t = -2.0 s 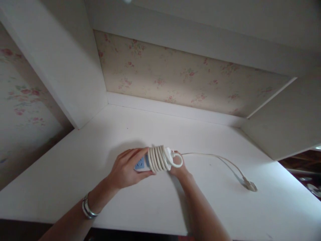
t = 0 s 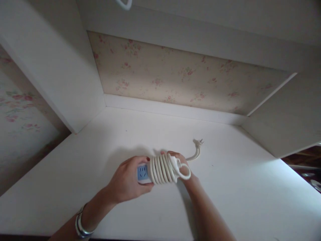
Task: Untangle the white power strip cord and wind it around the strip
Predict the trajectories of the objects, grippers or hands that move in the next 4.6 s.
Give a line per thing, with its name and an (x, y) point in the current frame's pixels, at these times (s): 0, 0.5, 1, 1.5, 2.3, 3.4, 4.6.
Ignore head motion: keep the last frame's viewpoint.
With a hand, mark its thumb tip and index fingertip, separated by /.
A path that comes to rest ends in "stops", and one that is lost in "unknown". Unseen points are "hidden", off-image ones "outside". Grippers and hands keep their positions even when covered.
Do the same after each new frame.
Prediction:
white power strip with blue sockets and cord: (157, 170) (142, 147) (148, 151) (162, 180) (157, 161) (156, 157) (152, 161)
left hand: (148, 181)/(149, 159) (140, 156)/(138, 140) (142, 159)/(141, 147) (150, 183)/(159, 169) (147, 172)/(146, 154) (149, 168)/(149, 159) (148, 170)/(148, 152)
right hand: (163, 155)/(165, 163) (155, 165)/(157, 167) (158, 165)/(159, 164) (165, 164)/(173, 162) (163, 160)/(161, 160) (155, 168)/(154, 168) (149, 161)/(145, 155)

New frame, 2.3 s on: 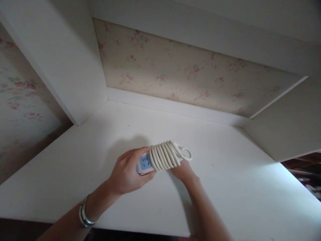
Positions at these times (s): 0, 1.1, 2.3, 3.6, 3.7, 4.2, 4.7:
left hand: (150, 168)/(150, 150) (151, 163)/(152, 155) (150, 166)/(150, 149) (155, 157)/(153, 154) stops
right hand: (165, 157)/(163, 157) (158, 164)/(157, 164) (152, 157)/(148, 151) unknown

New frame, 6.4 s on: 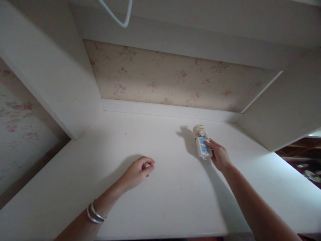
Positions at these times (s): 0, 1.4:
white power strip with blue sockets and cord: (202, 142) (213, 139)
right hand: (204, 143)/(203, 137) (229, 140)/(227, 141)

